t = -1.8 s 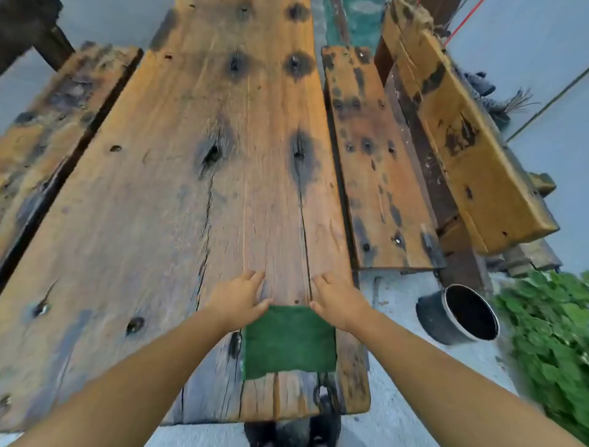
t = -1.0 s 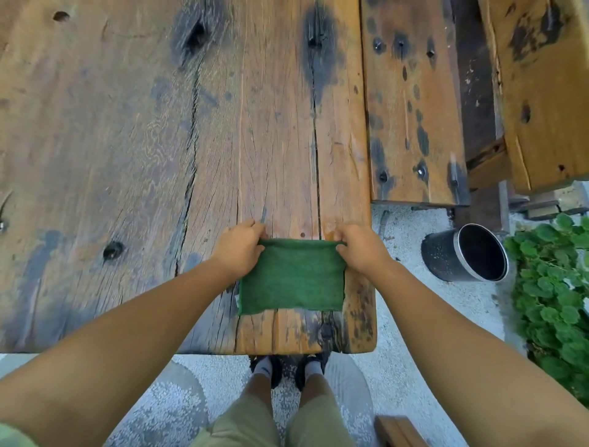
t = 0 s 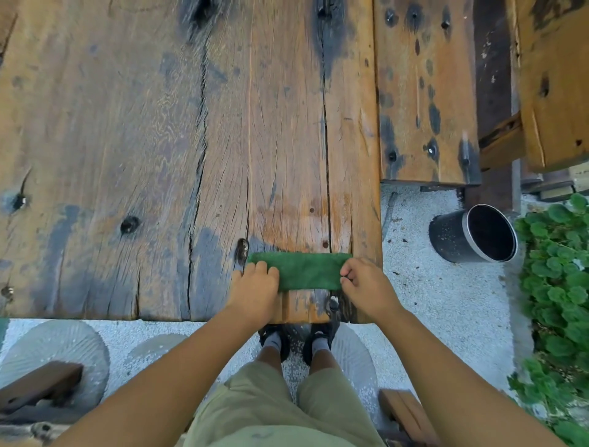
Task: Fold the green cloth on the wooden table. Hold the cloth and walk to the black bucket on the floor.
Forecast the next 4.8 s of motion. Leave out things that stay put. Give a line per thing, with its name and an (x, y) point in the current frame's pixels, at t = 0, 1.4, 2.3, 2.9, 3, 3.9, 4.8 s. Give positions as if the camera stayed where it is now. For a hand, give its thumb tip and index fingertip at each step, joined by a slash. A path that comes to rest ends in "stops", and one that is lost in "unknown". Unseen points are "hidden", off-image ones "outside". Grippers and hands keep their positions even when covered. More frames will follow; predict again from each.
green cloth: (302, 271) (275, 270) (268, 270) (277, 273) (279, 274) outside outside
left hand: (269, 286)/(271, 276) (261, 254)/(276, 266) (253, 266)/(244, 261) (279, 266)/(277, 251) (281, 268)/(281, 255) outside outside
right hand: (344, 279)/(342, 277) (278, 266)/(285, 265) (292, 263)/(283, 262) (287, 271)/(298, 267) (290, 272)/(301, 269) outside outside

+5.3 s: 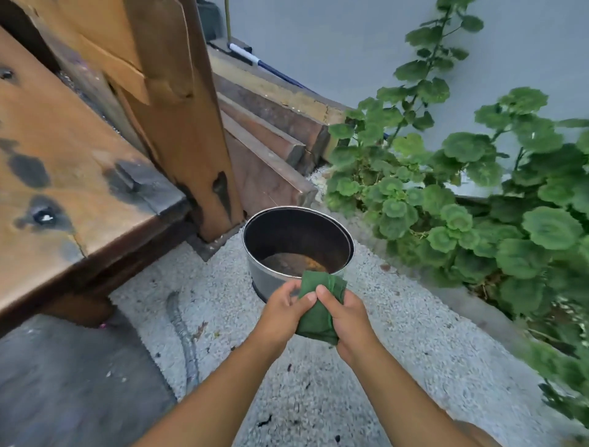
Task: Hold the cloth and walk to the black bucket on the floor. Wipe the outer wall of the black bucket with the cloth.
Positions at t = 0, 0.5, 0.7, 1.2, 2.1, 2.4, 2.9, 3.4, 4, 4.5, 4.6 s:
green cloth: (319, 306) (322, 310) (319, 307) (328, 299) (331, 287) (308, 293) (308, 298) (334, 310) (334, 301) (293, 300) (293, 301)
black bucket with metal rim: (296, 253) (296, 253) (296, 253) (294, 257) (290, 311) (292, 311) (289, 312) (276, 312) (285, 313) (288, 321) (287, 320)
left hand: (313, 295)/(314, 287) (316, 300)/(320, 291) (317, 297)/(318, 291) (296, 283)/(292, 276) (301, 245)/(282, 253) (291, 247)/(278, 265) (301, 277)/(285, 274) (276, 274)/(260, 266) (277, 280)/(261, 290) (285, 257)/(298, 291) (292, 259)/(293, 286)
right hand: (317, 289)/(312, 285) (319, 294)/(315, 289) (317, 290)/(312, 286) (329, 284)/(325, 279) (331, 270)/(331, 265) (299, 276)/(305, 271) (298, 283)/(309, 284) (326, 297)/(342, 302) (328, 286)/(340, 290) (280, 286)/(295, 281) (281, 288)/(296, 282)

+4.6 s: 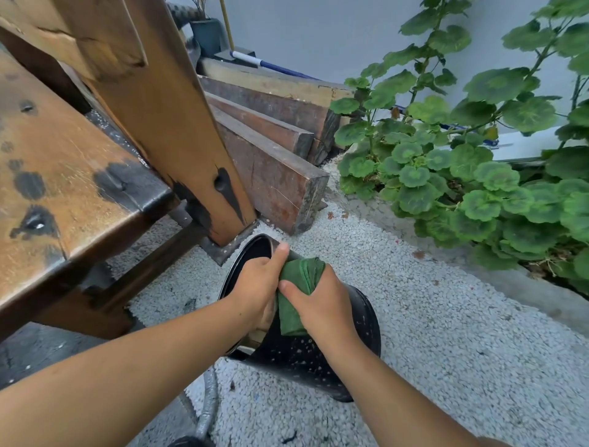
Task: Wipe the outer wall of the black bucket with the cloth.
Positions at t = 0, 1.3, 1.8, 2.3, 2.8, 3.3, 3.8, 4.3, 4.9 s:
green cloth: (299, 295) (341, 303) (297, 294) (331, 297) (360, 308) (365, 302) (368, 282) (320, 274) (366, 295)
black bucket with metal rim: (302, 321) (292, 323) (295, 309) (287, 307) (286, 314) (280, 312) (291, 324) (310, 324) (305, 320)
left hand: (291, 245)/(296, 276) (280, 302)/(279, 299) (274, 243)/(300, 274) (284, 248)/(265, 269) (268, 259)/(264, 268) (240, 240)/(234, 251) (277, 249)/(286, 265) (311, 241)/(307, 284) (306, 258)/(292, 277)
right hand: (282, 279)/(302, 273) (328, 288)/(345, 287) (280, 275)/(300, 268) (318, 280)/(337, 278) (351, 295)/(369, 296) (353, 282)/(355, 283) (358, 259)/(368, 262) (308, 254)/(323, 259) (357, 278)/(374, 283)

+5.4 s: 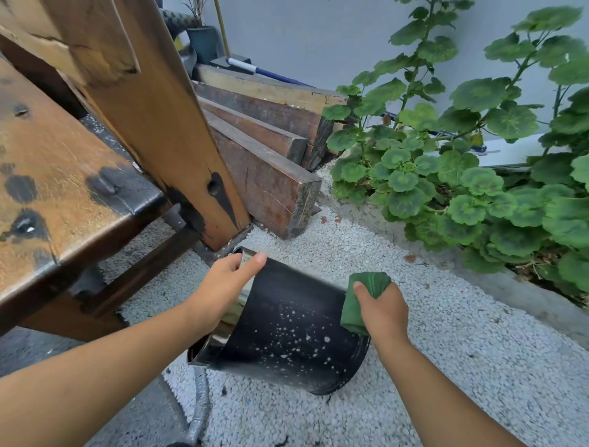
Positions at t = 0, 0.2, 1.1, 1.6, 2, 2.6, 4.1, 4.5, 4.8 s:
green cloth: (364, 301) (359, 311) (287, 291) (321, 296) (347, 307) (361, 323) (322, 312) (348, 321) (354, 325)
black bucket with metal rim: (282, 323) (278, 323) (287, 354) (284, 348) (279, 346) (271, 344) (284, 348) (278, 345) (276, 347)
left hand: (266, 254)/(257, 280) (251, 285)/(226, 311) (267, 252)/(291, 286) (284, 274)/(269, 290) (271, 269)/(253, 285) (248, 285)/(245, 286) (290, 286)/(291, 282) (275, 282)/(277, 279) (265, 288)/(262, 287)
right hand: (358, 281)/(367, 289) (349, 288)/(351, 291) (275, 270)/(290, 273) (311, 279)/(329, 283) (338, 291)/(356, 296) (351, 300)/(351, 305) (311, 294)/(329, 296) (340, 305)/(359, 308) (346, 306)/(359, 313)

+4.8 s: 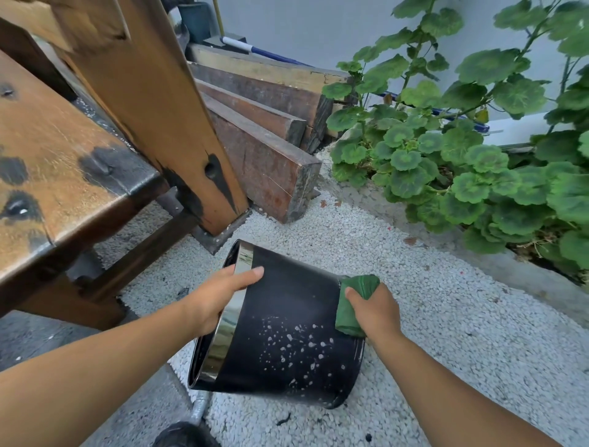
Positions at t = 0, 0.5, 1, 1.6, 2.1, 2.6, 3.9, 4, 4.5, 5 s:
green cloth: (355, 305) (364, 300) (321, 281) (319, 296) (346, 311) (363, 327) (318, 295) (330, 299) (358, 325) (377, 300)
left hand: (266, 268)/(263, 268) (258, 268)/(264, 271) (273, 243)/(279, 257) (284, 264)/(290, 272) (263, 265)/(271, 277) (240, 331)/(250, 323) (267, 261)/(255, 264) (267, 261)/(256, 262) (256, 257)/(257, 262) (253, 232)/(249, 249)
right hand: (348, 287)/(360, 294) (353, 278)/(354, 281) (312, 259)/(318, 260) (308, 279)/(325, 278) (337, 296)/(355, 298) (349, 305)/(350, 310) (308, 276)/(325, 279) (320, 281)/(338, 286) (349, 301)/(352, 309) (367, 276)/(367, 285)

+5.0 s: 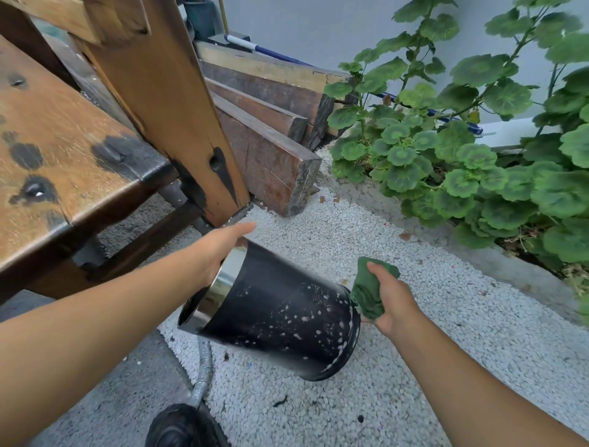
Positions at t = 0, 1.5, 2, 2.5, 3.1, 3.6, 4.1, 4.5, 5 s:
green cloth: (372, 288) (340, 283) (354, 297) (363, 278) (288, 261) (319, 270) (345, 285) (349, 293) (354, 282)
black bucket with metal rim: (272, 306) (276, 297) (262, 296) (264, 312) (282, 313) (273, 309) (270, 306) (260, 305) (266, 320)
left hand: (257, 220)/(252, 236) (269, 229)/(258, 233) (242, 218)/(240, 232) (251, 239)/(252, 249) (271, 210)/(279, 242) (288, 237)/(259, 249) (268, 232)/(264, 247) (244, 244)/(248, 258) (242, 233)/(234, 246)
right hand: (363, 265)/(363, 274) (331, 269)/(342, 272) (345, 275)/(347, 278) (352, 255)/(355, 260) (281, 238)/(287, 241) (309, 251)/(318, 259) (335, 268)/(347, 278) (340, 272)/(342, 279) (346, 260)/(350, 268)

